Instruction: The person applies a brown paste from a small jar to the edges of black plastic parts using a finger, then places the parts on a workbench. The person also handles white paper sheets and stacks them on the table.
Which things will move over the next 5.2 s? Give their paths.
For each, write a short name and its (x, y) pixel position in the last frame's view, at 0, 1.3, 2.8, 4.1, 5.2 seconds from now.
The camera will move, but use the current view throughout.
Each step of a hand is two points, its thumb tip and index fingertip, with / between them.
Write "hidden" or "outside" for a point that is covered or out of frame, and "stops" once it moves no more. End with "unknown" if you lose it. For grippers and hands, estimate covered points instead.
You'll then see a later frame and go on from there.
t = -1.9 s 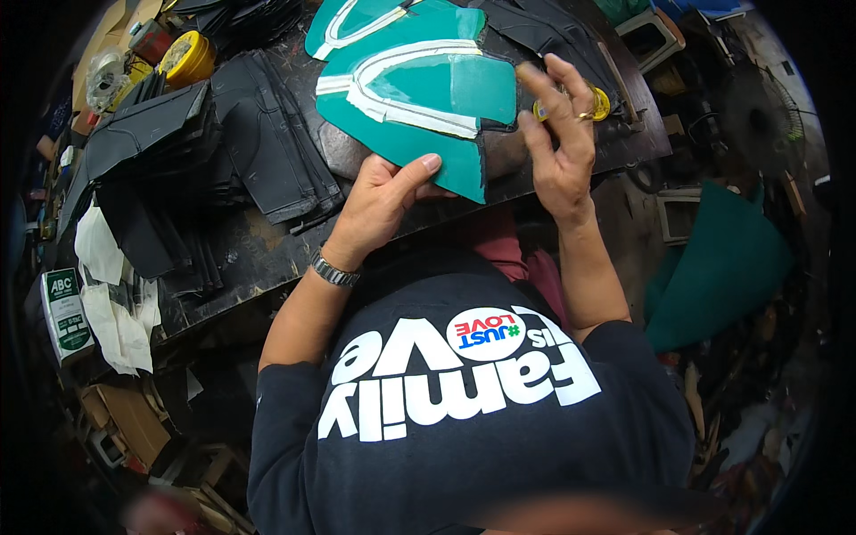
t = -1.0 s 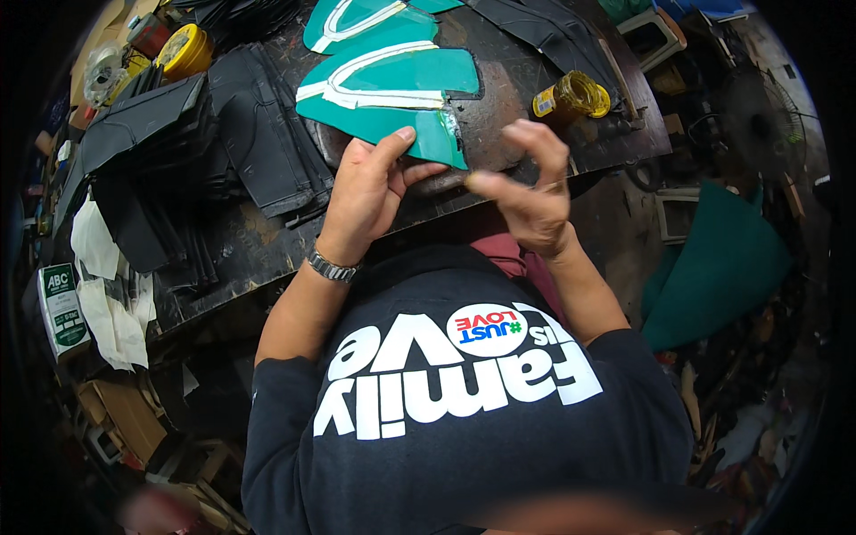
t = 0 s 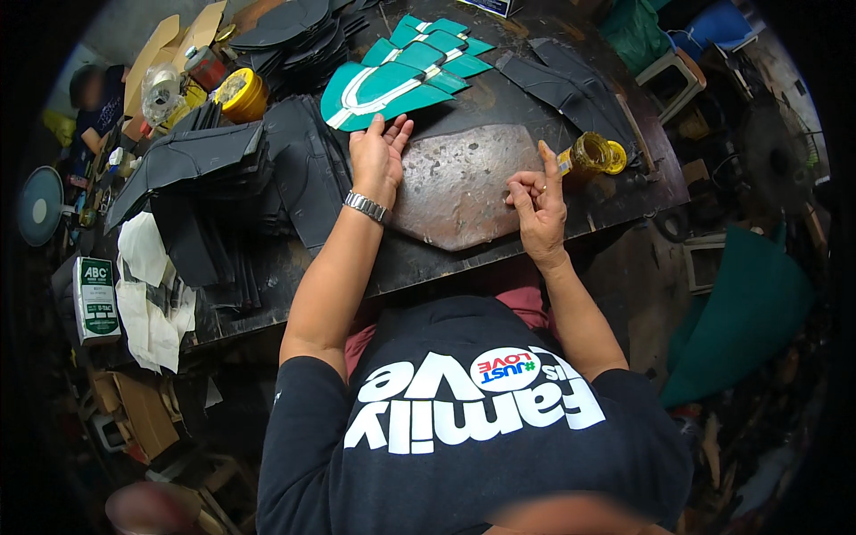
black stitched shoe panel: (551, 87) (554, 89) (577, 65) (424, 210) (477, 254)
left hand: (378, 113)/(381, 111) (463, 227)/(467, 195) unknown
right hand: (513, 185)/(540, 143) (564, 109)/(615, 61) (583, 101)/(613, 56) (490, 231)/(500, 131) (611, 158)/(612, 138)

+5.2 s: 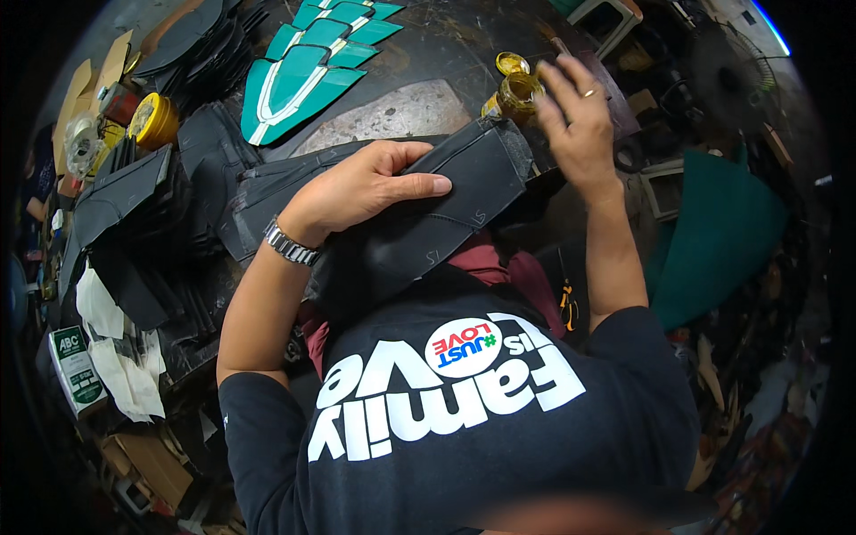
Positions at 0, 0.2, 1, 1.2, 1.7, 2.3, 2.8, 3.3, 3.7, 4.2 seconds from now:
black stitched shoe panel: (408, 227) (407, 232) (403, 257) (400, 257) (399, 254) (396, 255) (395, 257) (387, 249) (373, 173) (401, 134)
left hand: (454, 185)/(459, 182) (455, 184)/(469, 158) (456, 212)/(471, 175) (443, 212)/(459, 175) (446, 205)/(456, 167) (442, 204)/(456, 168) (439, 206)/(451, 166) (422, 201)/(437, 157) (361, 112)/(368, 77) (431, 209)/(431, 179)
right hand: (544, 95)/(541, 75) (557, 136)/(545, 107) (503, 142)/(519, 88) (552, 110)/(579, 70) (509, 184)/(524, 124) (503, 163)/(478, 147) (502, 166)/(476, 149) (503, 190)/(484, 177) (468, 221)/(514, 137) (479, 163)/(498, 74)

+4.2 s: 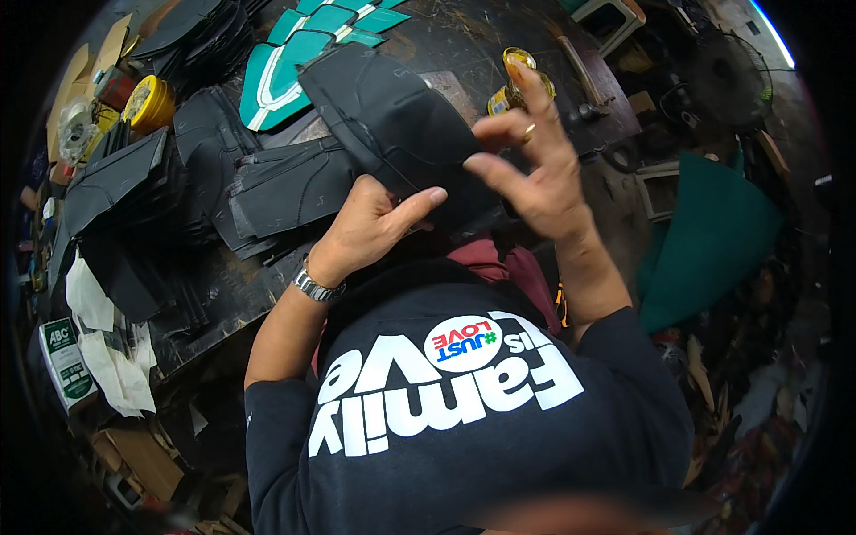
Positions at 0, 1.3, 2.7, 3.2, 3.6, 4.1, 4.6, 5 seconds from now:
black stitched shoe panel: (408, 123) (343, 121) (379, 105) outside (505, 18) stops
black stitched shoe panel with lettering: (305, 190) (305, 190) (305, 190) (305, 190) (305, 190) (394, 206) (409, 248) (406, 245)
left hand: (437, 201)/(437, 170) (398, 147)/(413, 137) (443, 190)/(435, 178) (385, 217)/(382, 142) (388, 213)/(383, 136) (413, 218)/(406, 179) (445, 206)/(445, 186) (442, 196)/(444, 164)
right hand: (488, 156)/(513, 67) (465, 149)/(462, 107) (411, 188)/(454, 44) outside outside (545, 84)/(535, 82) (560, 105)/(554, 85) (547, 161)/(529, 138)

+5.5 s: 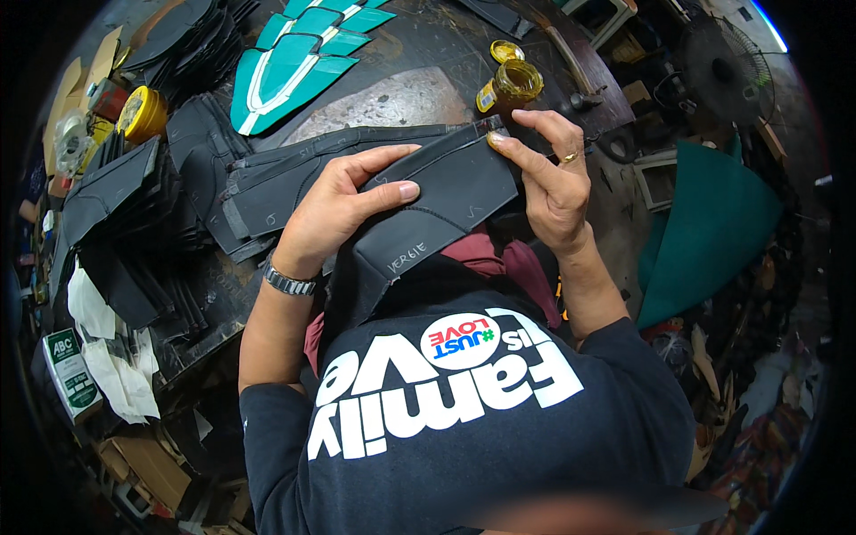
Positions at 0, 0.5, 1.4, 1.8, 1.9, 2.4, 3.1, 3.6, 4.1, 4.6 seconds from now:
black stitched shoe panel with lettering: (391, 234) (379, 209) (315, 161) (318, 160) (317, 161) (320, 164) (321, 161) (316, 169) (350, 165) outside
left hand: (416, 188)/(423, 152) (384, 155)/(393, 127) (374, 180)/(381, 163) (377, 169)/(392, 161) (374, 167)/(391, 160) (370, 161)/(390, 150) (357, 157)/(375, 150) (378, 171)/(394, 163) (441, 198)/(437, 178) (416, 204)/(412, 149)
right hand: (520, 159)/(495, 138) (518, 181)/(507, 172) (538, 114)/(533, 74) (551, 89)/(532, 75) (549, 87)/(533, 74) (462, 155)/(449, 120) (449, 239)/(448, 200) (471, 177)/(458, 129) (391, 243)/(394, 119) outside

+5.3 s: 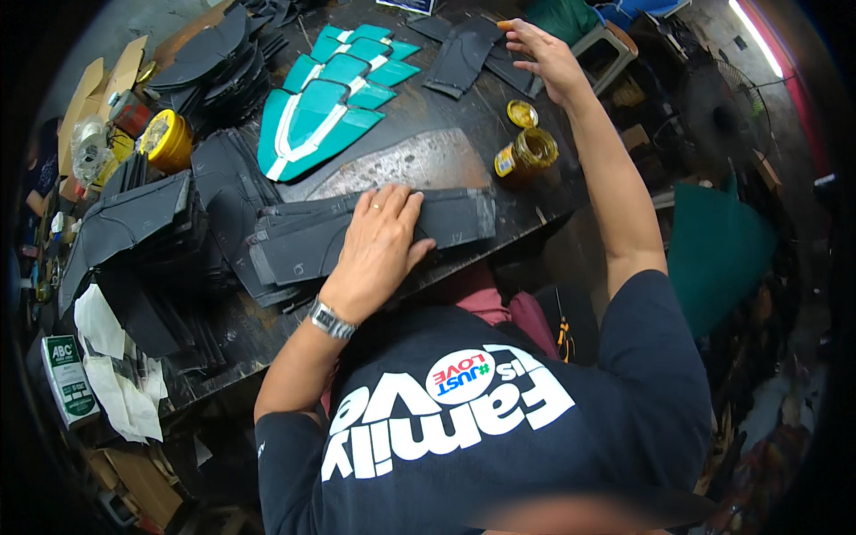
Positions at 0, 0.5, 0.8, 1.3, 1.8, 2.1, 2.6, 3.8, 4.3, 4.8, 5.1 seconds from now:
black stitched shoe panel: (361, 238) (418, 273) (420, 302) (409, 309) (408, 297) (401, 291) (372, 192) (370, 206) (372, 209) (366, 204) (354, 205)
left hand: (424, 240)/(422, 195) (452, 255)/(436, 224) (468, 261)/(452, 255) (463, 252)/(457, 236) (453, 242)/(454, 228) (443, 230)/(447, 217) (330, 138)/(333, 111) (428, 229)/(448, 230) (426, 227)/(448, 232) (422, 223)/(441, 226) (436, 232)/(446, 247)
right hand: (514, 29)/(503, 28) (537, 145)/(537, 137) (558, 131)/(554, 121) (534, 223)/(515, 211) (518, 233)/(495, 226) (521, 246)/(499, 249) (442, 291)/(491, 206) (548, 182)/(528, 166) (513, 216)/(478, 198) (496, 250)/(474, 250) (494, 269)/(540, 235)

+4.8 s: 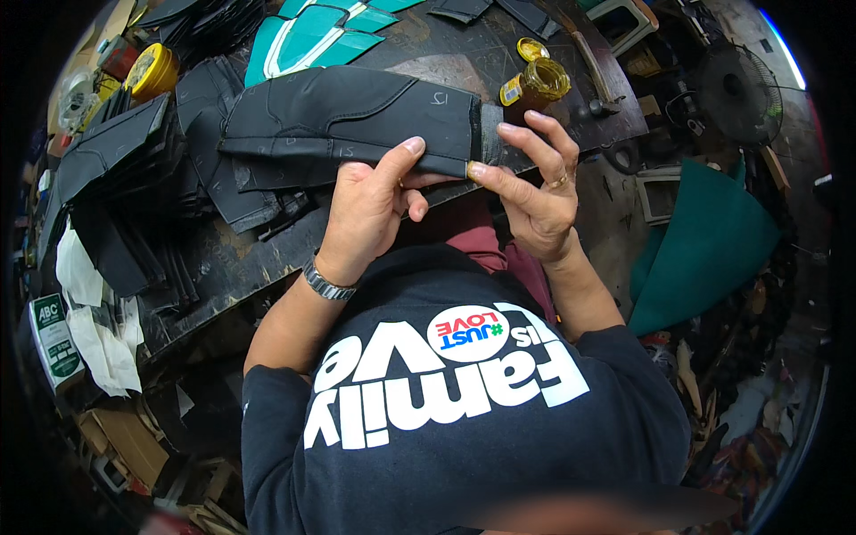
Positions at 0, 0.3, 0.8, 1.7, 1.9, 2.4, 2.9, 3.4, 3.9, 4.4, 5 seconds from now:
black stitched shoe panel: (354, 118) (342, 119) (398, 92) outside outside (556, 1) stops
black stitched shoe panel with lettering: (301, 173) (301, 173) (301, 173) (301, 173) (301, 173) (301, 173) (402, 193) (436, 215) (433, 208) (420, 190) (354, 104)
left hand: (414, 138)/(436, 145) (430, 151)/(441, 171) (475, 187)/(478, 137) (404, 180)/(409, 163) (404, 182)/(410, 165) (426, 187)/(435, 113) (448, 236)/(448, 143) (463, 179)/(436, 184) (453, 159)/(453, 158) (430, 137)/(434, 141) (273, 55)/(295, 39)
right hand: (496, 177)/(472, 172) (493, 194)/(550, 150) (438, 188)/(473, 73) outside outside (581, 43)/(557, 42) (539, 78)/(540, 72) (568, 123)/(563, 97) (526, 149)/(511, 119) (521, 164)/(504, 140) (438, 208)/(491, 121)

